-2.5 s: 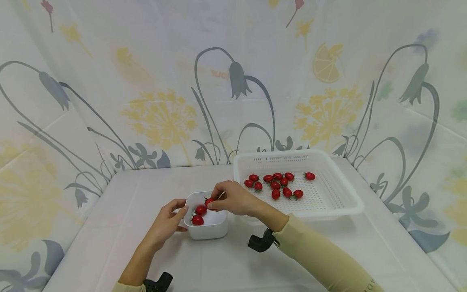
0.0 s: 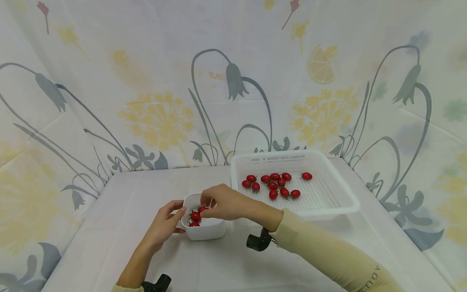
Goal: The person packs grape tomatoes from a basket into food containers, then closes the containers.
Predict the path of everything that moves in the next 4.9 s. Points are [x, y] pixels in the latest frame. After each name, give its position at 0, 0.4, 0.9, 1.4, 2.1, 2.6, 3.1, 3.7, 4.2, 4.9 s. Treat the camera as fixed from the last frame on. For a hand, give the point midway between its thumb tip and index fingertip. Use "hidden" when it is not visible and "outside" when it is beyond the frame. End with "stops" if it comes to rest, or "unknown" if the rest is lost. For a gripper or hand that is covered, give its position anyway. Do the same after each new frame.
red grape tomato: [307, 176] [307, 176] [307, 176] [307, 176] [307, 176] [306, 176] [303, 181] [297, 182] [294, 176] [287, 174]
right hand: [205, 211] [230, 203] [265, 185] [281, 171] [300, 168] [305, 173] [303, 180] [297, 182] [294, 176] [287, 172]

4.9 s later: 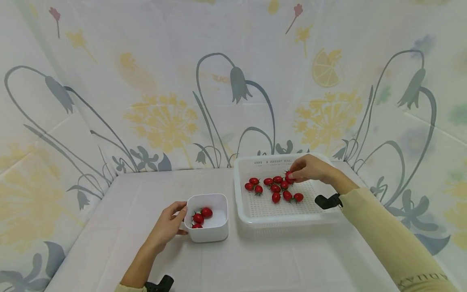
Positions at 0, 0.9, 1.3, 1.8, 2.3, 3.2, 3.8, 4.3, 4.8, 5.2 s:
red grape tomato: [290, 176] [275, 177] [264, 183] [241, 195] [221, 205] [195, 222] hidden hidden [197, 224] [197, 224]
right hand: [290, 175] [278, 178] [266, 184] [243, 196] [223, 205] [198, 224] [197, 227] [197, 222] [210, 209] [234, 198]

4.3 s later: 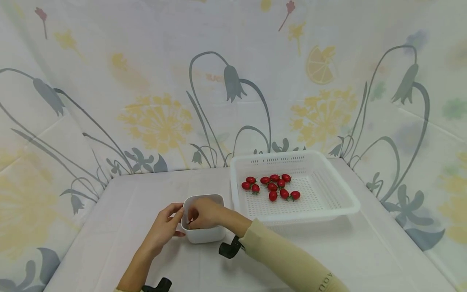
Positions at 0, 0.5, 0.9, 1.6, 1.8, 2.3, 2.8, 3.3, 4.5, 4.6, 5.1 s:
red grape tomato: [286, 178] [286, 178] [286, 178] [286, 178] [286, 178] [286, 178] [286, 178] [286, 179] [284, 170] [283, 170] [278, 169]
right hand: [194, 223] [206, 209] [230, 198] [274, 176] [283, 171] [293, 169] [290, 170] [287, 176] [284, 169] [283, 168] [279, 169]

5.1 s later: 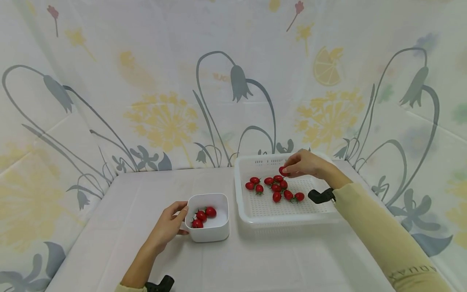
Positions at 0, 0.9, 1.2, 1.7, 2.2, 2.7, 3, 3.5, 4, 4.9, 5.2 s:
red grape tomato: [283, 170] [270, 177] [265, 183] [251, 187] [236, 192] [219, 199] [210, 207] [201, 216] [199, 219] hidden hidden
right hand: [284, 170] [272, 177] [268, 182] [253, 188] [239, 191] [222, 199] [212, 206] [204, 216] [202, 221] [204, 221] [207, 220]

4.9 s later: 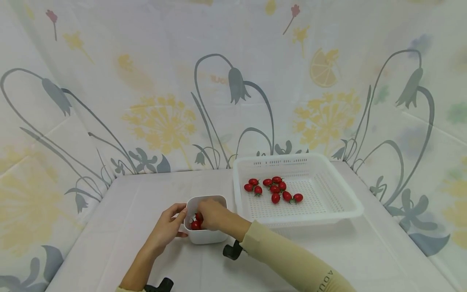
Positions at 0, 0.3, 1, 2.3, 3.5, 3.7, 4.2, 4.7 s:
right hand: [203, 222] [205, 221] [219, 209] [293, 170] [300, 190] [298, 194] [294, 196] [291, 190]

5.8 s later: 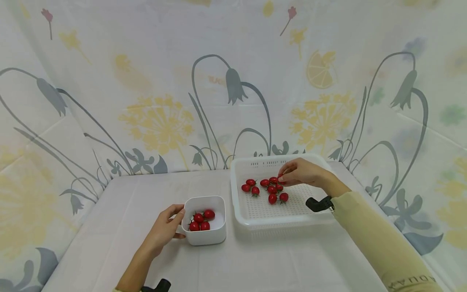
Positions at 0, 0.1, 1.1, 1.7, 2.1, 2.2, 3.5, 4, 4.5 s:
red grape tomato: [282, 180] [280, 179] [258, 178] [241, 189] [229, 194] [224, 196] [200, 216] [201, 217] hidden
right hand: [281, 177] [280, 177] [257, 180] [241, 189] [229, 194] [224, 196] [198, 224] [198, 226] [199, 218]

